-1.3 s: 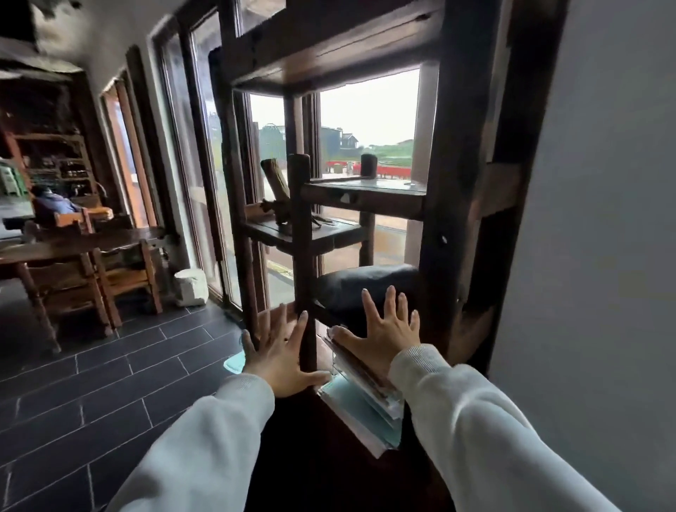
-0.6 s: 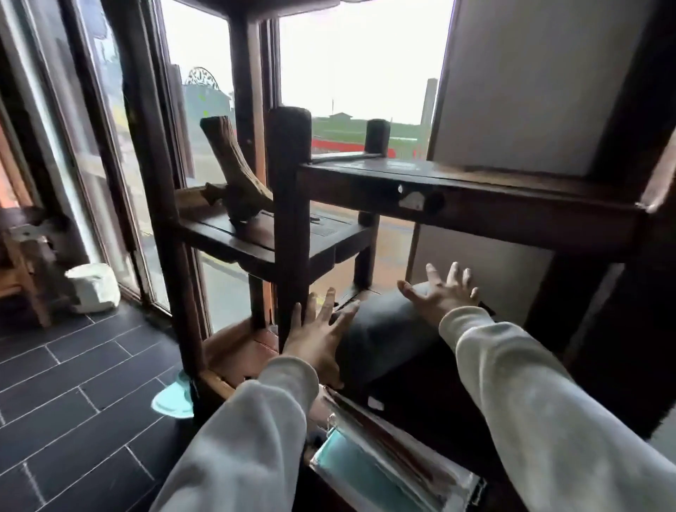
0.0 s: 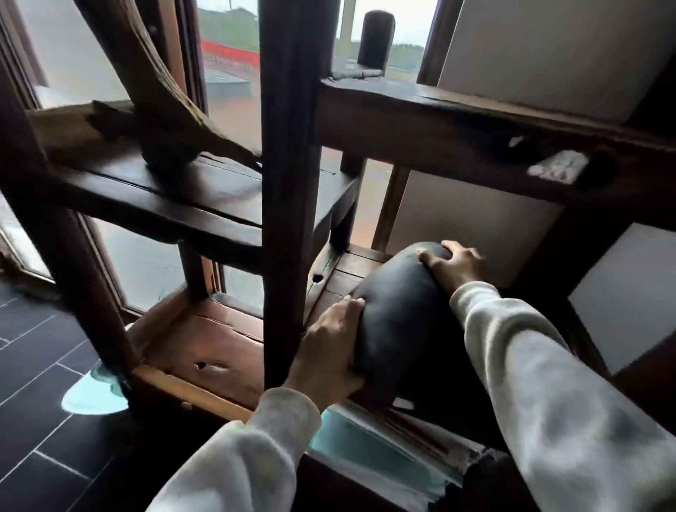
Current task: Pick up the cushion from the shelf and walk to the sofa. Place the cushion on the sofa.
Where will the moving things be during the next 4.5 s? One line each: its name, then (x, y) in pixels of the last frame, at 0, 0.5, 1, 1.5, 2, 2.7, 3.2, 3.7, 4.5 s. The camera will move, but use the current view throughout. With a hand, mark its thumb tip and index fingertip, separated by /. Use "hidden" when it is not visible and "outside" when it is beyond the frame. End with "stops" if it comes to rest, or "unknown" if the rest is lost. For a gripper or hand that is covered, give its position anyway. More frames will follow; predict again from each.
small dark gray rectangular cushion: (401, 315) (398, 455) hidden hidden hidden outside outside outside outside
left hand: (358, 365)/(360, 308) outside/(261, 458) unknown
right hand: (421, 250)/(441, 247) (506, 321)/(495, 327) unknown

